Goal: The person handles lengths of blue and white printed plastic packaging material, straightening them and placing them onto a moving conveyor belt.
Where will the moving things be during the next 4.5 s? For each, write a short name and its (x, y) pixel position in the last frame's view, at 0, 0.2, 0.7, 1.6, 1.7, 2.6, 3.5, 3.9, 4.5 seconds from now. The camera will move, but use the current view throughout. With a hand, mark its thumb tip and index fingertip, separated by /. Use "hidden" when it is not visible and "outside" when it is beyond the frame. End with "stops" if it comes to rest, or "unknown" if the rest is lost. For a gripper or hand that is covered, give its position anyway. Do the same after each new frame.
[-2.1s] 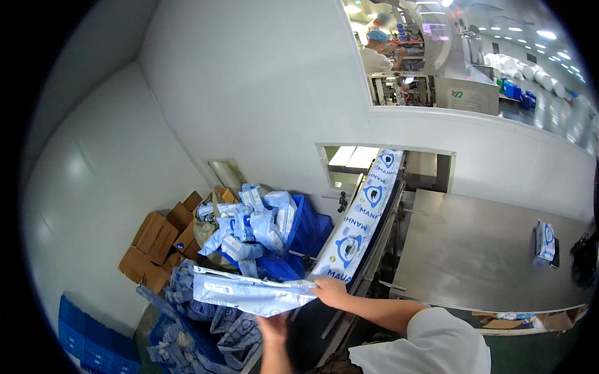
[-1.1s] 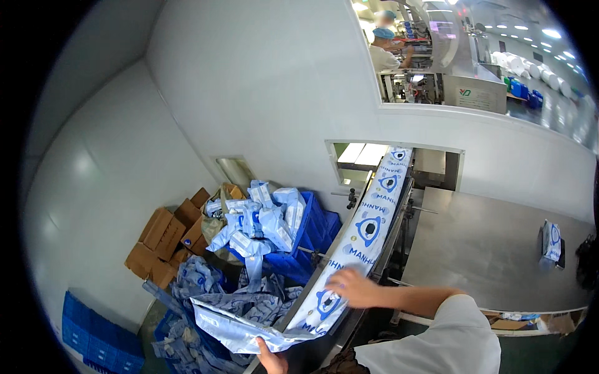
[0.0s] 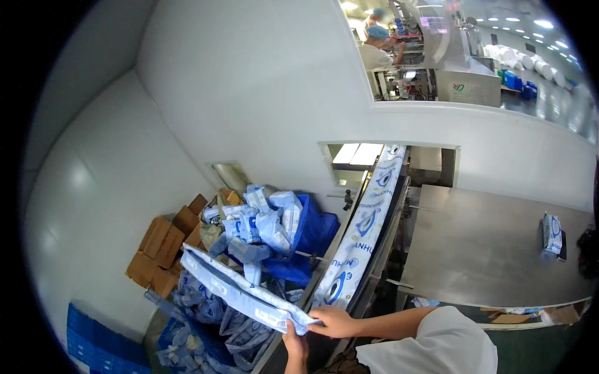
long blue and white printed plastic packaging strip: (314, 313) (311, 322) (326, 284) (311, 308) (307, 317) (321, 295) (309, 331) (313, 309) (313, 282)
left hand: (288, 321)/(293, 315) (278, 334)/(283, 329) (228, 326)/(235, 319) (297, 313)/(302, 309) (294, 322)/(298, 316) (220, 340)/(224, 329) (279, 332)/(284, 327) (248, 343)/(254, 337) (274, 289)/(282, 283)
right hand: (311, 326)/(315, 319) (329, 325)/(318, 316) (342, 278)/(340, 275) (308, 306)/(315, 308) (308, 322)/(312, 313) (327, 294)/(336, 291) (326, 332)/(311, 319) (359, 271)/(350, 264) (318, 277)/(333, 283)

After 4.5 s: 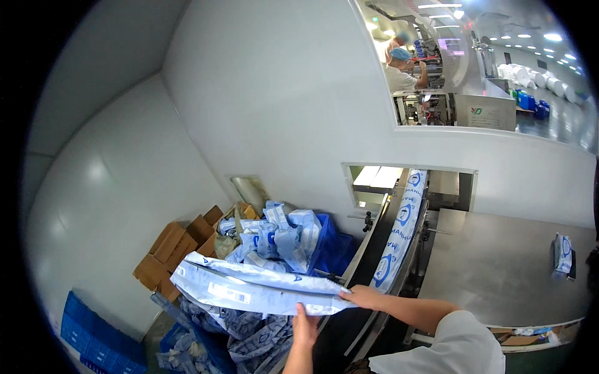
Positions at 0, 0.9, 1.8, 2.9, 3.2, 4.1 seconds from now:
long blue and white printed plastic packaging strip: (332, 299) (312, 345) (336, 312) (336, 332) (339, 316) (324, 350)
left hand: (294, 304)/(301, 299) (298, 347)/(305, 345) (217, 350)/(230, 340) (280, 373)/(280, 370) (239, 357)/(247, 346) (298, 360)/(293, 353)
right hand: (338, 294)/(351, 301) (321, 357)/(312, 337) (340, 309)/(354, 307) (372, 304)/(361, 295) (347, 316)/(355, 312) (344, 348)/(328, 339)

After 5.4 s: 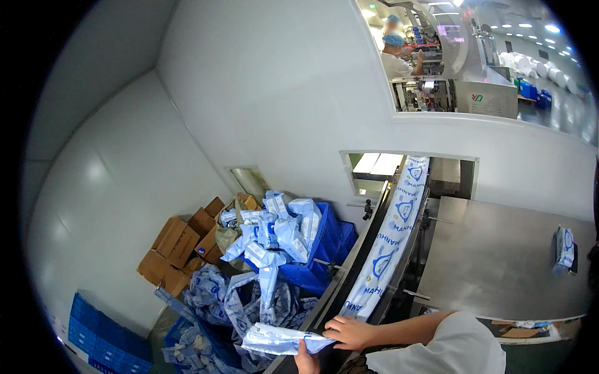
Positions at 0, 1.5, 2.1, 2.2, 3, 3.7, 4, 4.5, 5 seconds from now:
long blue and white printed plastic packaging strip: (320, 341) (323, 322) (334, 350) (331, 349) (332, 304) (327, 332) (326, 336) (349, 301) (327, 302)
left hand: (299, 341)/(303, 337) (304, 323)/(329, 317) (287, 361)/(299, 354) (282, 365)/(294, 357) (268, 313)/(281, 296) (306, 354)/(316, 348) (292, 368)/(301, 362) (244, 371)/(246, 366) (297, 312)/(315, 296)
right hand: (336, 348)/(326, 336) (321, 330)/(322, 329) (366, 330)/(346, 324) (372, 313)/(353, 305) (327, 301)/(329, 305) (327, 363)/(309, 350) (364, 284)/(358, 277) (365, 295)/(362, 291) (331, 304)/(334, 295)

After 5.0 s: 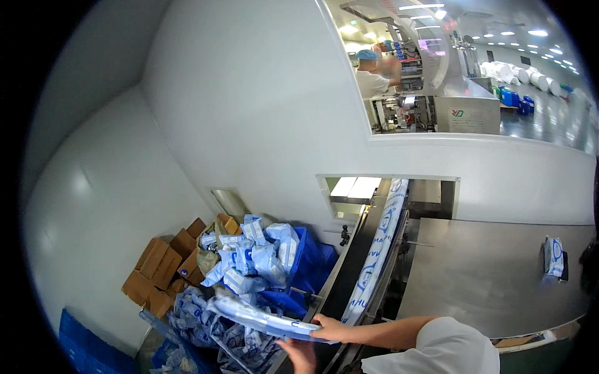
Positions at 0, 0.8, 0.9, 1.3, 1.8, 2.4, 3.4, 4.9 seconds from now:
long blue and white printed plastic packaging strip: (304, 331) (337, 315) (342, 309) (329, 321) (316, 335) (310, 345) (312, 342) (322, 316)
left hand: (275, 341)/(292, 325) outside/(258, 365) outside/(246, 367) (197, 347)/(193, 350) (304, 337)/(302, 331) (271, 367)/(272, 362) (309, 346)/(309, 339) (317, 322)/(320, 316)
right hand: (308, 334)/(312, 324) (355, 296)/(348, 288) (359, 303)/(353, 295) (336, 319)/(342, 312) (320, 337)/(319, 323) (373, 298)/(365, 293) (325, 349)/(313, 333) (326, 315)/(338, 311)

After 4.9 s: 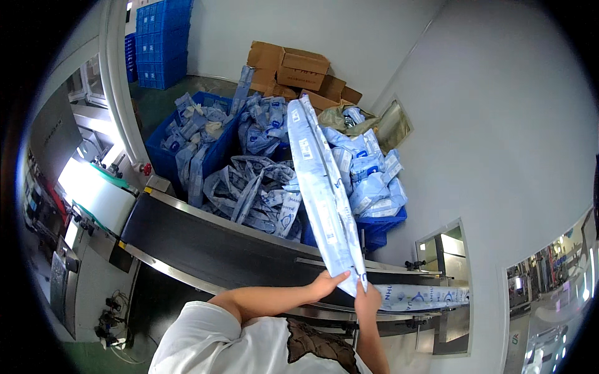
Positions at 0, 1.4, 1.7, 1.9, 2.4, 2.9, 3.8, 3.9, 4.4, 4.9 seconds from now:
long blue and white printed plastic packaging strip: (354, 276) (354, 277) (328, 284) (323, 290) (321, 285) (354, 277) (316, 295) (312, 292) (346, 276) (323, 277)
left hand: (348, 274)/(351, 272) (336, 255)/(341, 254) (324, 267)/(329, 272) (309, 266)/(312, 268) (283, 244)/(287, 248) (312, 244)/(316, 240) (281, 254)/(286, 248) (274, 247)/(281, 242) (292, 199)/(297, 198) (314, 267)/(317, 271)
right hand: (359, 280)/(361, 289) (370, 284)/(372, 289) (332, 296)/(344, 295) (330, 307)/(343, 295) (379, 311)/(384, 307) (366, 294)/(369, 300) (382, 320)/(386, 309) (373, 316)/(379, 307) (356, 289)/(357, 294) (325, 288)/(334, 289)

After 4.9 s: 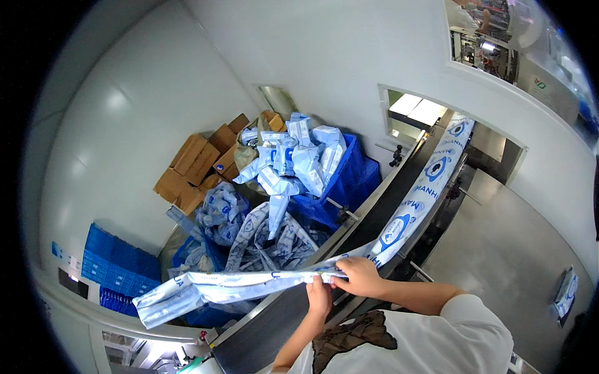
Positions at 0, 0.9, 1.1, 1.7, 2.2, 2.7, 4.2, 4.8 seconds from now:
long blue and white printed plastic packaging strip: (328, 271) (328, 288) (316, 289) (324, 260) (301, 301) (329, 269) (341, 251) (355, 231)
left hand: (316, 272)/(324, 270) (206, 324)/(208, 325) (178, 306)/(173, 326) (307, 278)/(306, 269) (290, 302)/(301, 296) (243, 302)/(247, 292) (283, 273)/(294, 267) (235, 216)/(241, 224)
right hand: (334, 279)/(343, 270) (399, 272)/(403, 262) (385, 275)/(391, 266) (330, 269)/(339, 266) (300, 310)/(299, 291) (387, 232)/(386, 222) (400, 214)/(392, 199) (376, 230)/(380, 227)

